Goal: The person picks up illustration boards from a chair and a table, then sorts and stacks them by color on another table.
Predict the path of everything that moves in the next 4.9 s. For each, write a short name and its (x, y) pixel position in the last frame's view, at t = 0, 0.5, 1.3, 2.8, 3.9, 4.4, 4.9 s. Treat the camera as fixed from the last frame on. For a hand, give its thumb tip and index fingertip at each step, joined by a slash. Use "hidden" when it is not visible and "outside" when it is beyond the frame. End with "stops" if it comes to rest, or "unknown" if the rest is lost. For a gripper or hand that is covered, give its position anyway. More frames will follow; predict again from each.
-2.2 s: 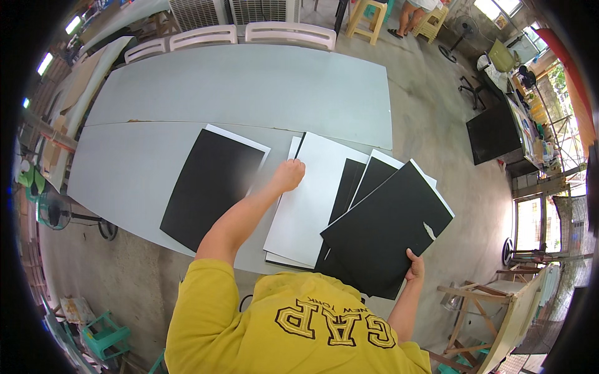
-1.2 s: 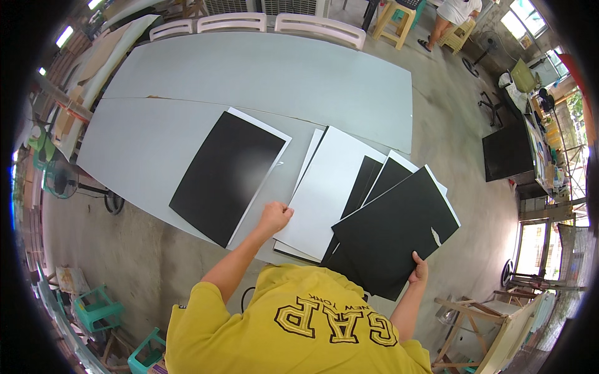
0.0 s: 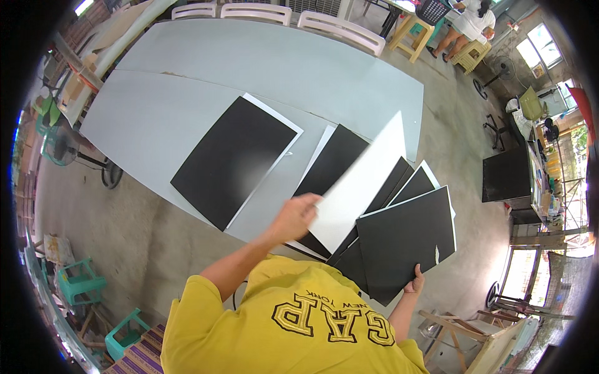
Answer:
bunch of black and white boards with torn black top: (405, 238) (397, 239) (396, 238) (449, 238) (449, 246) (447, 254) (407, 215)
plain white illustration board: (360, 185) (229, 153) (231, 153) (231, 153) (231, 153) (231, 153) hidden
plain white illustration board: (323, 142) (323, 142) (323, 142) (323, 142) (313, 170) (225, 140) (231, 152)
white board with grey smudge: hidden hidden hidden hidden hidden (442, 255) (339, 178)
plain black illustration board: (332, 168) (332, 168) (330, 186) hidden hidden hidden hidden
left hand: (308, 211)/(314, 201) (176, 178)/(180, 173) (294, 225)/(293, 216) (315, 229)/(305, 207) (253, 193)/(249, 185) (181, 176)/(180, 172) (279, 204)/(279, 196)
right hand: (417, 265)/(411, 259) (409, 261)/(405, 256) (408, 259)/(402, 254) (431, 252)/(431, 242) (428, 259)/(428, 249) (429, 257)/(428, 254) (422, 238)/(417, 227)

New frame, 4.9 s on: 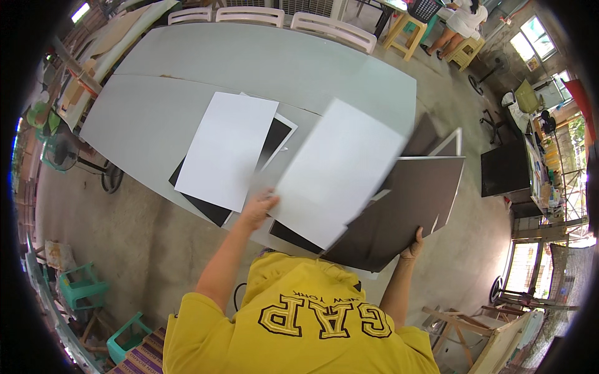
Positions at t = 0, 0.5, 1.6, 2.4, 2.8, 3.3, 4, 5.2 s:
bunch of black and white boards with torn black top: (404, 208) (379, 208) (381, 220) (356, 202) (359, 198) (427, 224) (452, 279) (452, 266)
white board with grey smudge: (335, 173) (312, 222) (337, 193) (337, 193) (337, 193) (337, 193) (337, 193) (342, 153)
left hand: (276, 199)/(275, 192) (303, 220)/(300, 210) (331, 231)/(320, 217) (303, 178)/(286, 179) (308, 187)/(294, 181) (315, 197)/(311, 187) (337, 259)/(361, 249) (391, 183)/(405, 178)
right hand: (420, 230)/(414, 220) (396, 225)/(395, 220) (401, 236)/(397, 229) (375, 222)/(381, 211) (376, 219)/(374, 214) (436, 249)/(432, 236) (437, 276)/(442, 267) (438, 270)/(442, 259)

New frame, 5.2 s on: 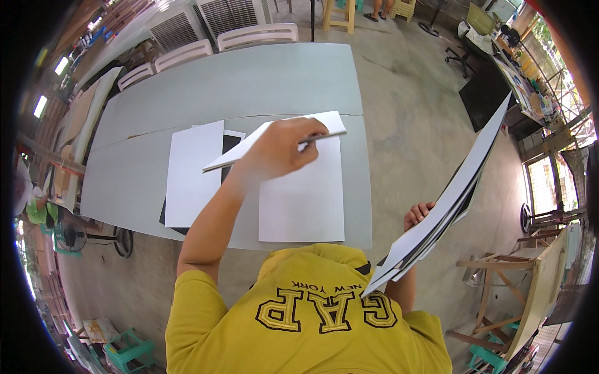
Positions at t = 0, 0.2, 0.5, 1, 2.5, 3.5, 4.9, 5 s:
bunch of black and white boards with torn black top: (447, 208) (447, 203) (446, 206) (454, 211) (433, 204) (330, 170) (374, 178) (356, 175)
white board with grey smudge: (276, 140) (291, 154) (301, 178) (298, 172) (283, 161) (266, 183) (313, 153) (297, 151)
left hand: (308, 146)/(321, 134) (327, 189)/(340, 178) (332, 236)/(346, 234) (330, 226)/(335, 220) (305, 213)/(306, 211) (254, 164)/(243, 171) (311, 176)/(307, 171) (299, 171)/(294, 166)
right hand: (433, 218)/(432, 205) (431, 223)/(430, 202) (432, 220)/(427, 212) (437, 235)/(434, 220) (417, 216)/(415, 205) (354, 181)/(354, 175) (410, 201)/(416, 193) (396, 190)/(401, 183)

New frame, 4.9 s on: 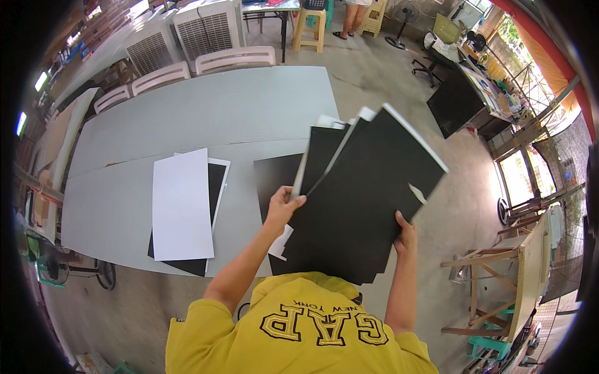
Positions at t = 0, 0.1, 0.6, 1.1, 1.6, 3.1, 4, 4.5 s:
bunch of black and white boards with torn black top: (360, 198) (343, 197) (325, 198) (334, 202) (336, 205) (347, 212) (396, 244) (401, 215)
white board with grey smudge: (299, 178) (283, 176) hidden hidden hidden hidden hidden hidden
left hand: (302, 202)/(297, 196) (289, 197)/(283, 192) (278, 221)/(271, 211) (284, 222)/(276, 207) (293, 227)/(287, 218) (299, 236)/(295, 226) (366, 304)/(376, 298) (282, 225)/(280, 217)
right hand: (395, 215)/(399, 208) (380, 206)/(384, 199) (359, 205)/(362, 200) (368, 208)/(368, 203) (370, 214)/(371, 210) (379, 227)/(384, 220) (405, 219)/(392, 225) (414, 204)/(398, 207)

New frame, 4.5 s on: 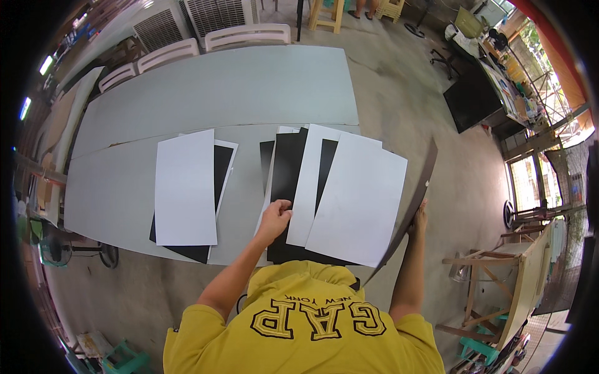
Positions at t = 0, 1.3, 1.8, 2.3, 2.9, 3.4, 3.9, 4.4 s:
bunch of black and white boards with torn black top: (412, 210) (339, 196) (337, 197) (341, 194) (437, 223) (419, 211) (357, 199) (430, 214)
left hand: (290, 214)/(288, 205) (286, 196)/(277, 183) (289, 193)/(277, 182) (300, 184)/(300, 181) (389, 288)/(398, 276) (287, 212)/(275, 195) (289, 200)/(280, 195) (389, 298)/(400, 287)
right hand: (426, 201)/(409, 201) (373, 209)/(372, 203) (371, 208)/(371, 202) (380, 208)/(376, 204) (411, 196)/(402, 187) (398, 205)/(384, 199) (379, 199)/(377, 208) (402, 203)/(392, 203)

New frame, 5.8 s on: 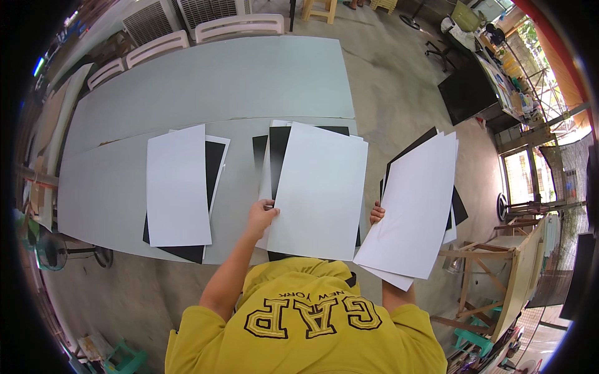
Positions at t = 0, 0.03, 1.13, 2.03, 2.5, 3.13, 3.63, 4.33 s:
bunch of black and white boards with torn black top: (415, 206) (414, 205) (332, 171) (329, 177) (364, 195) (346, 191) (373, 206) (346, 185)
black board with white back and torn edge patch: (320, 192) (320, 191) (161, 204) stops
black board with white back: hidden hidden (284, 144) (284, 144) (292, 180) (297, 169) (321, 151) (212, 122)
left hand: (277, 210)/(272, 202) (272, 207)/(268, 200) (255, 183)/(244, 182) (276, 201)/(269, 195) (286, 206)/(275, 192) (280, 193)/(275, 189) (344, 211)/(347, 202) (194, 145)/(195, 140)
right hand: (396, 209)/(385, 206) (397, 209)/(386, 207) (363, 178)/(376, 176) (369, 184)/(373, 179) (396, 209)/(396, 203) (381, 199)/(379, 196) (378, 195)/(378, 190) (380, 197)/(375, 194)

